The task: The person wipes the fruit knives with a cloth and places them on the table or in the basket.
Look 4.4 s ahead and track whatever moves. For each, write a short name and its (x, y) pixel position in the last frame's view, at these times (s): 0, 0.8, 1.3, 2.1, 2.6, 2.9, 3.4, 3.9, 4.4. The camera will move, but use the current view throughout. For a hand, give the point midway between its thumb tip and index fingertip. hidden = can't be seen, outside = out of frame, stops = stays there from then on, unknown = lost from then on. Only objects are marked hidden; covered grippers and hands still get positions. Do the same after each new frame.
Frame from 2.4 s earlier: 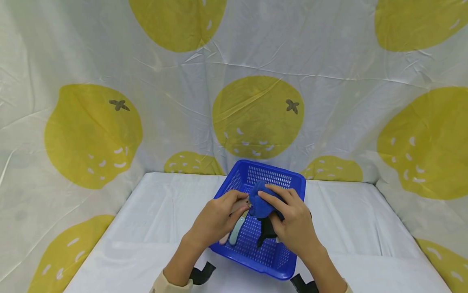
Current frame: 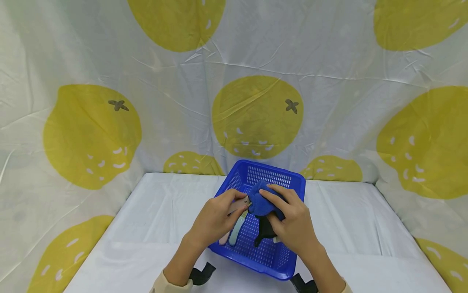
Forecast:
blue and black cloth: (264, 208) (286, 196) (274, 202) (262, 209) (275, 203) (283, 199) (278, 201) (258, 212) (263, 209)
right hand: (260, 202) (284, 187) (270, 194) (256, 203) (271, 195) (279, 190) (275, 193) (252, 206) (257, 203)

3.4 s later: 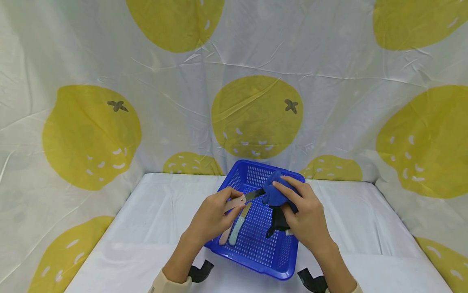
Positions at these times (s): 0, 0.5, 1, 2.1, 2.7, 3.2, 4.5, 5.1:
pink-handled fruit knife: (244, 199) (237, 204) (241, 203) (244, 195) (244, 201) (237, 207) (244, 194) (241, 187)
blue and black cloth: (277, 201) (257, 213) (262, 210) (290, 195) (266, 207) (259, 212) (288, 197) (287, 197)
left hand: (238, 204) (238, 204) (240, 205) (235, 202) (240, 204) (241, 207) (235, 199) (232, 195)
right hand: (274, 193) (251, 207) (256, 203) (287, 186) (262, 202) (254, 206) (286, 189) (283, 190)

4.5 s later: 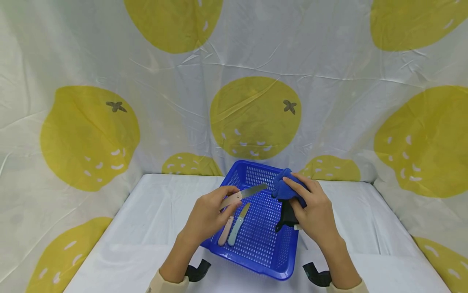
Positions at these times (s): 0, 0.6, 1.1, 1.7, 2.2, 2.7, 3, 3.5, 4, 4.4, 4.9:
pink-handled fruit knife: (243, 195) (240, 187) (241, 198) (235, 206) (240, 205) (244, 201) (245, 201) (244, 198) (242, 203) (235, 208) (243, 203)
blue and black cloth: (287, 197) (286, 197) (270, 206) (257, 213) (260, 211) (272, 204) (277, 202) (285, 197) (262, 210) (256, 214) (265, 209)
left hand: (234, 199) (230, 196) (236, 202) (236, 205) (238, 207) stops
right hand: (284, 189) (282, 190) (265, 199) (250, 207) (256, 204) (267, 197) (274, 193) (281, 189) (257, 203) (250, 208) (260, 202)

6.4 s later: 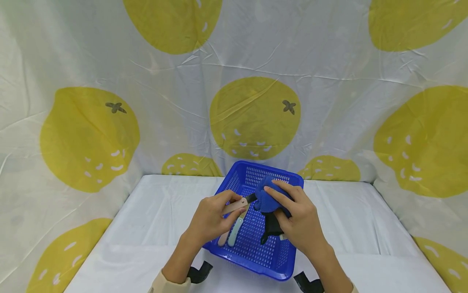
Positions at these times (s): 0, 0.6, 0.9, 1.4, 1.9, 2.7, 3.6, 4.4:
pink-handled fruit knife: (244, 202) (235, 209) (238, 206) (244, 203) (244, 200) (235, 204) (242, 202) (245, 201)
blue and black cloth: (271, 206) (256, 214) (260, 212) (272, 204) (281, 199) (257, 212) (264, 208) (281, 199)
right hand: (266, 198) (251, 207) (254, 205) (268, 196) (279, 190) (252, 205) (260, 201) (278, 190)

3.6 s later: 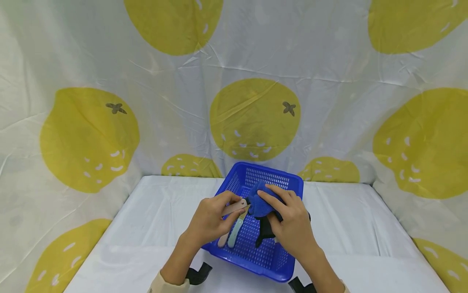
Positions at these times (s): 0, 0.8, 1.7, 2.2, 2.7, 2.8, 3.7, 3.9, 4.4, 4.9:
pink-handled fruit knife: (242, 203) (244, 202) (232, 209) (237, 207) (243, 204) (244, 203) (247, 204) (247, 205) (247, 211) (252, 232)
blue and black cloth: (264, 209) (281, 200) (253, 217) (258, 214) (272, 206) (274, 204) (289, 197) (292, 196) (295, 195) (296, 195)
left hand: (237, 208) (237, 209) (236, 208) (237, 209) (236, 209) (236, 209) (239, 208) (240, 210) (239, 217) (242, 220)
right hand: (260, 202) (278, 191) (250, 210) (254, 207) (267, 198) (270, 197) (287, 189) (290, 188) stops

